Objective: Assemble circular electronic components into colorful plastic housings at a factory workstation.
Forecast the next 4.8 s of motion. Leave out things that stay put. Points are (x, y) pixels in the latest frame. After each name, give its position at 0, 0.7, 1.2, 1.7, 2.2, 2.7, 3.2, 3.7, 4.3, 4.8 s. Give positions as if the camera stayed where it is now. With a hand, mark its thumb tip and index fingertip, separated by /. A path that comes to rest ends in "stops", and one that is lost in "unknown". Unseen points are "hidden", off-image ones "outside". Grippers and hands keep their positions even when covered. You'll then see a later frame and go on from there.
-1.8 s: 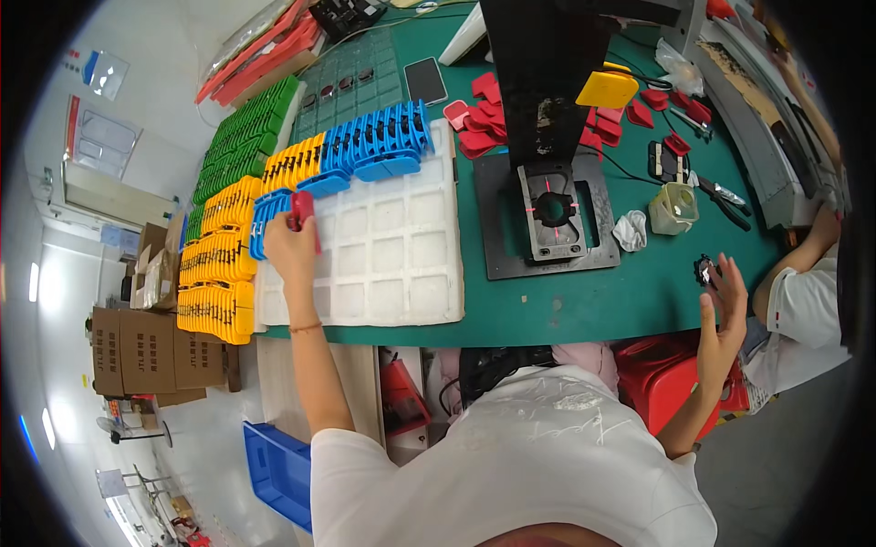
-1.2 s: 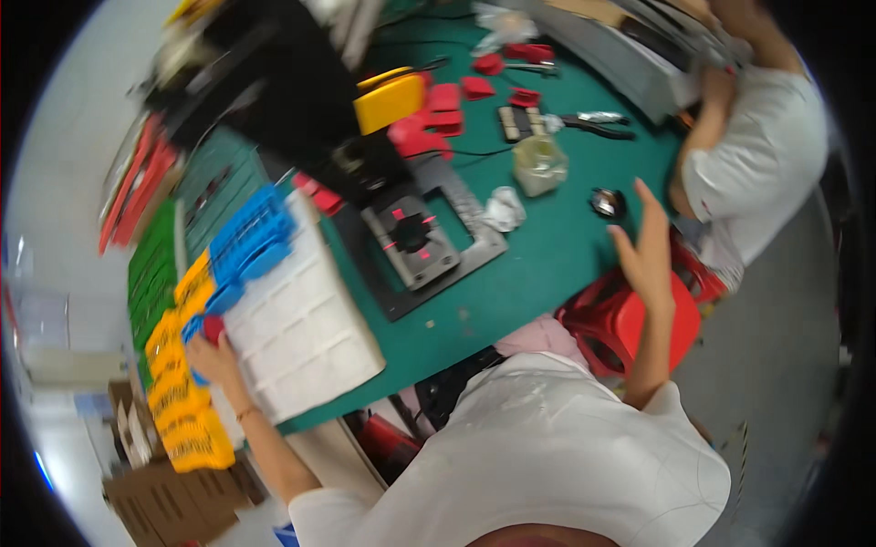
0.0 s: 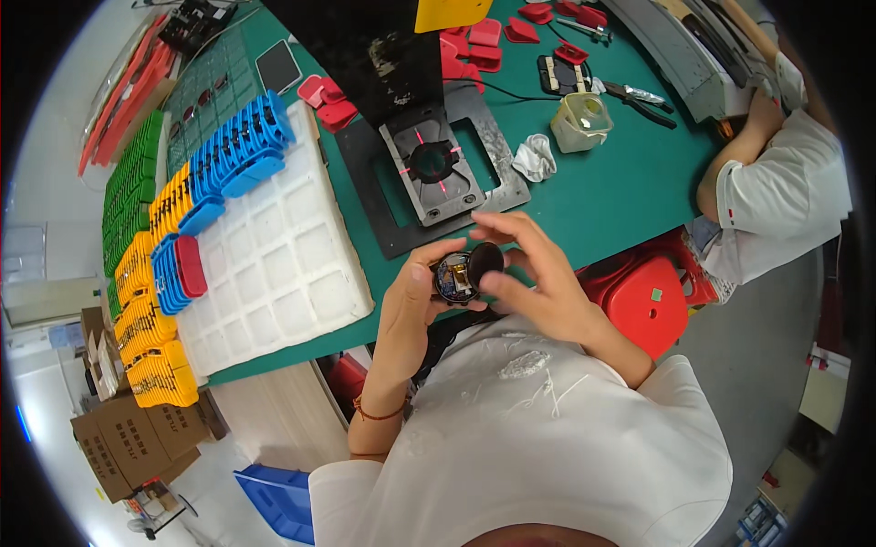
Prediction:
round black smartwatch body: (461, 276) (489, 284) (495, 287) (495, 286) (495, 286) (493, 282) (491, 283) (485, 289) (492, 314) (494, 316)
left hand: (412, 259)/(457, 241) (432, 277)/(471, 245) (443, 279)/(479, 245) (440, 279)/(476, 244) (440, 276)/(476, 247) (437, 277)/(471, 246) (444, 283)/(468, 247) (478, 311)/(477, 264) (477, 324)/(474, 297) (479, 325)/(480, 300)
right hand: (484, 292)/(480, 218) (517, 278)/(525, 266) (515, 284)/(527, 274) (511, 284)/(525, 275) (510, 279)/(522, 270) (506, 282)/(519, 271) (504, 286)/(518, 272) (489, 304)/(509, 259) (485, 325)/(503, 298) (488, 334)/(507, 301)

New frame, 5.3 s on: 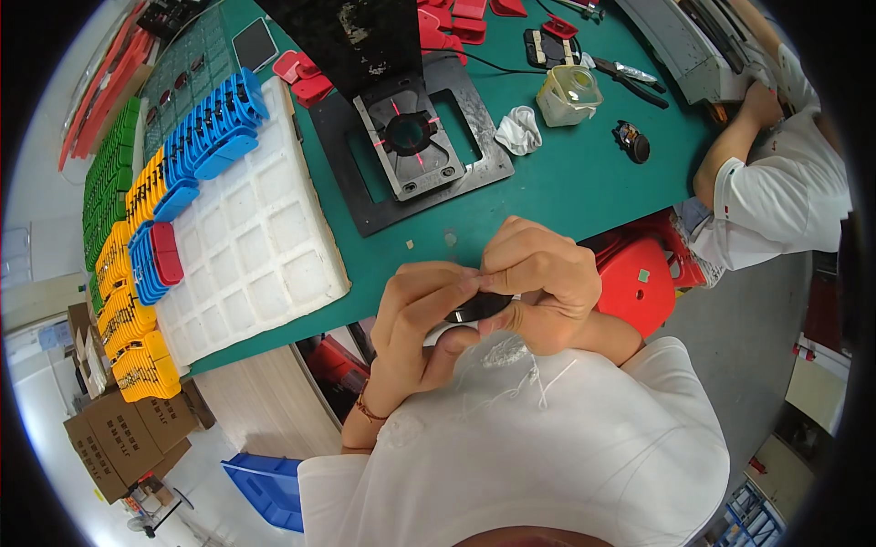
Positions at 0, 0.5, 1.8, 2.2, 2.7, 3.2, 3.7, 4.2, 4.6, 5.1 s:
round black smartwatch body: (480, 304) (469, 301) (456, 275) (448, 274) (440, 267) (439, 267) (442, 263) (443, 255) (443, 253) (430, 201)
left hand: (469, 312)/(465, 287) (451, 297)/(450, 285) (452, 298)/(425, 277) (448, 296)/(418, 271) (441, 286)/(410, 242) (438, 282)/(420, 240) (451, 290)/(423, 227) (448, 287)/(415, 214) (435, 289)/(404, 222) (418, 237)/(399, 184)
right hand: (472, 341)/(489, 289) (454, 332)/(479, 290) (456, 281)/(458, 260) (446, 296)/(454, 257) (456, 274)/(447, 240) (461, 272)/(450, 232) (461, 258)/(456, 222) (477, 241)/(457, 212) (474, 242)/(457, 206) (441, 248)/(445, 141)

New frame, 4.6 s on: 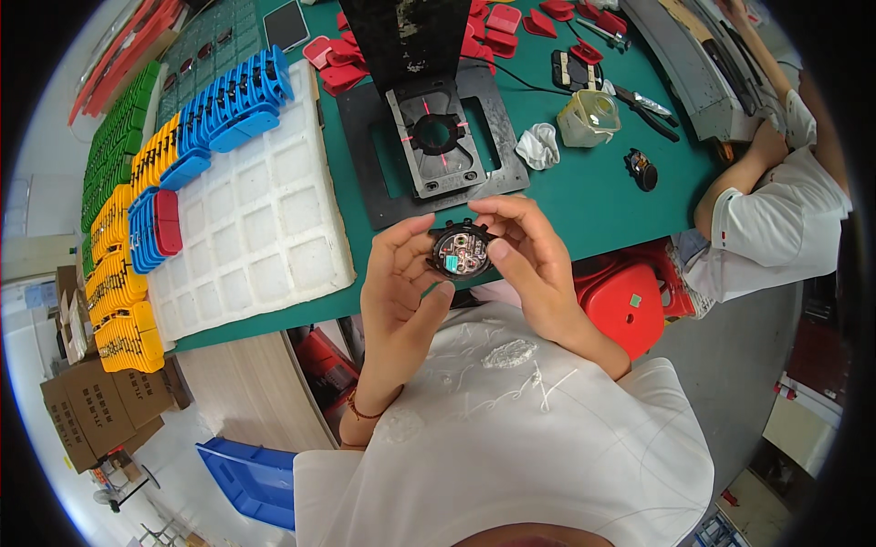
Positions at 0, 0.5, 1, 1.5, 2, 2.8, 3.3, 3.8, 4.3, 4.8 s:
round black smartwatch body: (461, 252) (453, 200) (436, 130) (438, 133) (438, 136) (440, 135) (482, 178) (510, 197) (504, 205) (501, 208)
left hand: (448, 287)/(427, 217) (437, 234)/(424, 180) (387, 157)/(372, 119) (374, 150)/(367, 125) (384, 157)/(380, 131) (396, 168)/(379, 135) (483, 210)/(452, 138) (478, 225)/(480, 164) (440, 204)/(474, 164) (442, 204)/(477, 165)
right hand: (493, 244)/(480, 208) (456, 248)/(478, 144) (449, 161)/(442, 68) (451, 164)/(438, 81) (447, 167)/(442, 93) (446, 167)/(449, 93) (482, 210)/(512, 123) (485, 225)/(566, 155) (471, 225)/(570, 160) (471, 225)/(564, 158)

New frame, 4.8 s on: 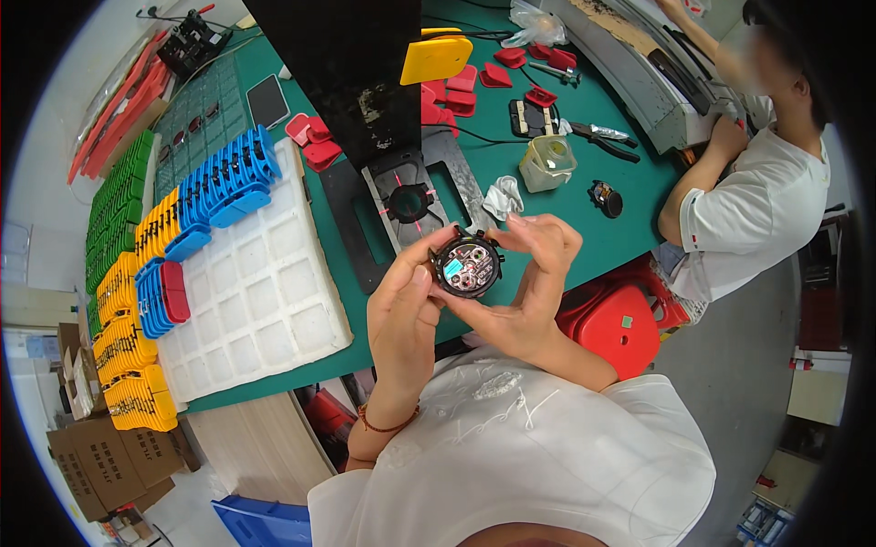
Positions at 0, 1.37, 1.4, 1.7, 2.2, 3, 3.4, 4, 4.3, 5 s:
round black smartwatch body: (467, 265) (457, 271) (456, 271) (455, 276) (439, 274) (439, 283) stops
left hand: (417, 269)/(444, 230) (405, 280)/(422, 243) (406, 281)/(422, 243) (435, 289)/(420, 240) (425, 292)/(403, 249) (423, 298)/(410, 266) stops
right hand: (445, 282)/(512, 215) (446, 292)/(504, 240) (446, 292)/(505, 240) (456, 305)/(492, 228) (453, 279)/(460, 238) (454, 282)/(456, 257) stops

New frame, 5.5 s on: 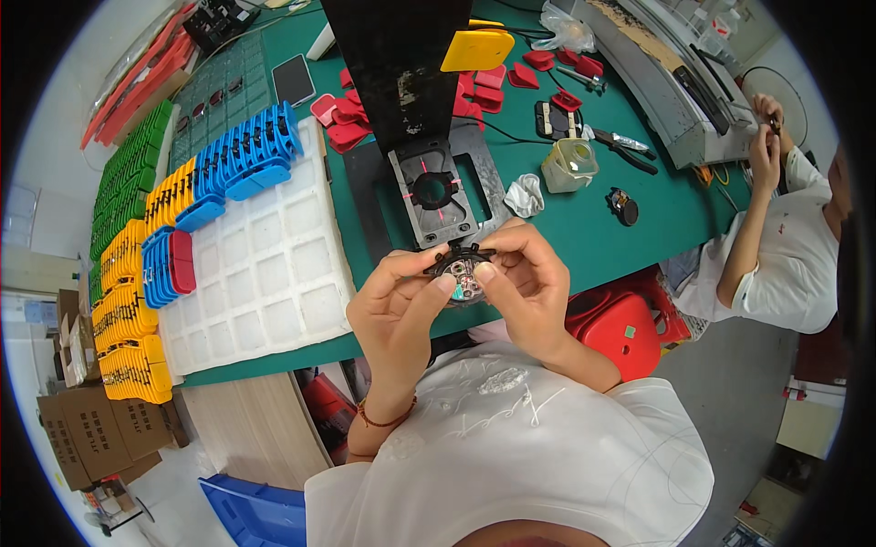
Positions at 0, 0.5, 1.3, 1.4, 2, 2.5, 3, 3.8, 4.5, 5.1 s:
round black smartwatch body: (461, 275) (460, 274) (460, 278) (460, 278) (460, 281) (459, 275) (458, 276) (459, 275) (459, 275) (479, 246)
left hand: (442, 282)/(435, 257) (440, 283)/(433, 256) (442, 285)/(431, 262) (442, 286)/(431, 263) (440, 287)/(433, 260) (437, 283)/(431, 257) (439, 282)/(431, 258) (440, 281)/(434, 254) (438, 280)/(433, 259) (471, 278)/(440, 226)
right hand: (477, 270)/(481, 249) (474, 273)/(480, 250) (474, 277)/(481, 253) (474, 278)/(480, 254) (471, 277)/(479, 256) (469, 273)/(477, 253) (470, 273)/(479, 255) (472, 274)/(480, 254) (471, 271)/(478, 255) (497, 247)/(492, 200)

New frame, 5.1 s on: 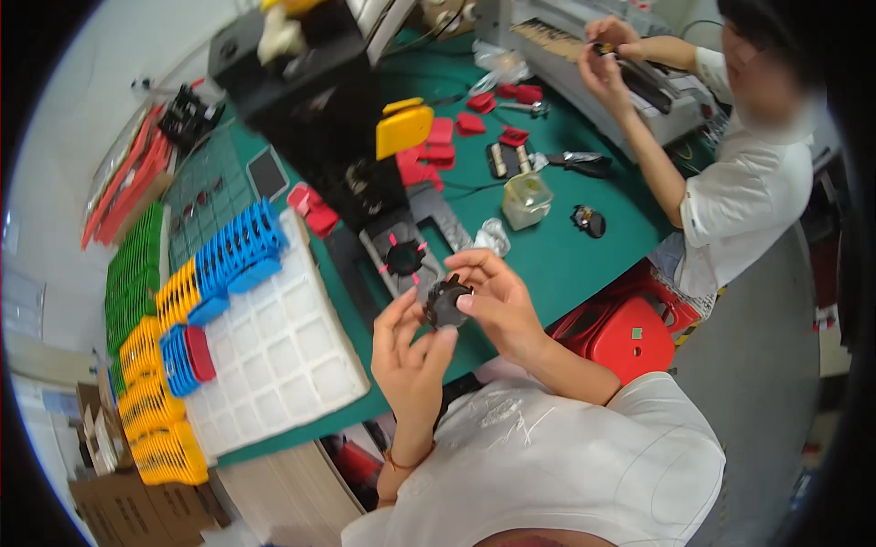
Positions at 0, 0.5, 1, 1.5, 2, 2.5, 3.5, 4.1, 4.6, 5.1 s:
round black smartwatch body: (448, 304) (555, 231) (541, 241) (538, 242) (536, 244) (534, 244) (457, 320) (448, 329) stops
left hand: (448, 332)/(411, 294) (452, 338)/(423, 298) (458, 338)/(450, 312) (460, 338)/(456, 315) (461, 340)/(459, 318) (462, 339)/(462, 318) (453, 336)/(430, 303) (437, 340)/(420, 309) stops
right hand: (463, 301)/(451, 261) (571, 219)/(541, 210) (554, 228)/(525, 221) (554, 229)/(523, 225) (550, 230)/(520, 227) (541, 227)/(523, 228) (464, 319)/(483, 284) (456, 339)/(454, 296) (455, 342)/(451, 301) (455, 346)/(452, 305)

